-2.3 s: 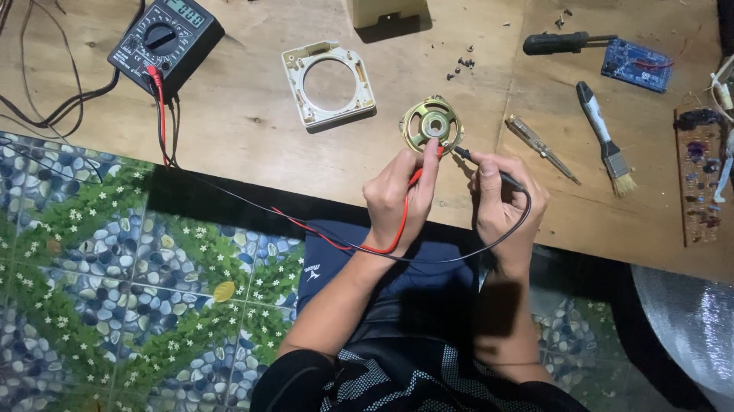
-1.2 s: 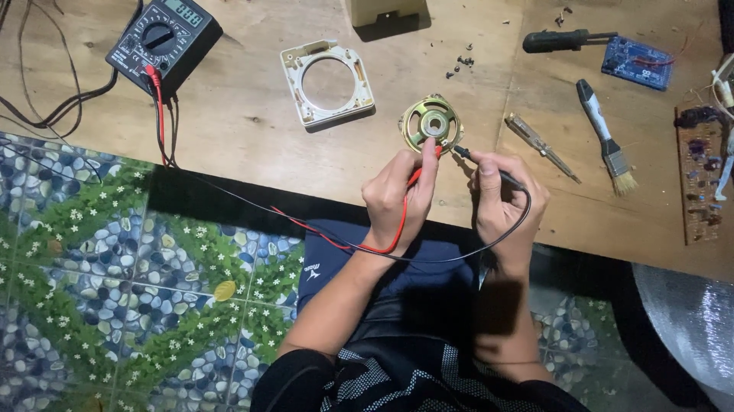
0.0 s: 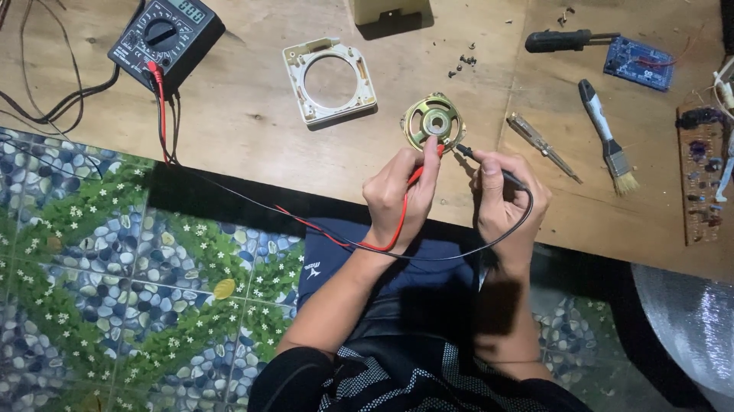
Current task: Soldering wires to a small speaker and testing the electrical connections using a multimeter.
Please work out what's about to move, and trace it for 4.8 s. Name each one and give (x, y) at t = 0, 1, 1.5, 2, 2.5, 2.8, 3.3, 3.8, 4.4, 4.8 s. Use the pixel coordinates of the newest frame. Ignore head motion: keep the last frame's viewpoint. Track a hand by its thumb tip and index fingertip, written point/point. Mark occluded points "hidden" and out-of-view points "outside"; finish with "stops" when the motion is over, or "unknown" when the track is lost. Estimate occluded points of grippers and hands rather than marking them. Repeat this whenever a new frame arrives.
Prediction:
red multimeter probe: (420, 171) (419, 172) (420, 172) (420, 172) (420, 172) (425, 165) (427, 169) (422, 176) (425, 164) (429, 153)
left hand: (435, 137)/(428, 171) (435, 137)/(428, 170) (435, 139)/(428, 172) (435, 138)/(428, 170) (436, 136)/(427, 169) (438, 135)/(428, 168) (443, 140)/(437, 170) (440, 139)/(436, 172) (441, 141)/(435, 162) (445, 129)/(437, 148)

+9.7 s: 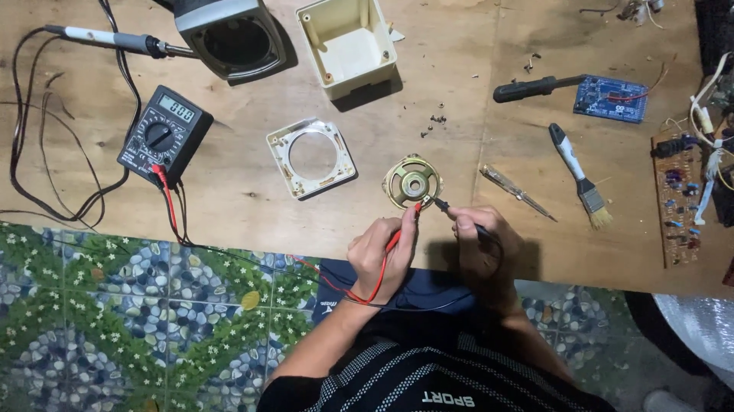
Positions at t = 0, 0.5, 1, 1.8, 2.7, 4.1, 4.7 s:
left hand: (412, 208)/(406, 229) (407, 215)/(403, 239) (401, 214)/(398, 239) stops

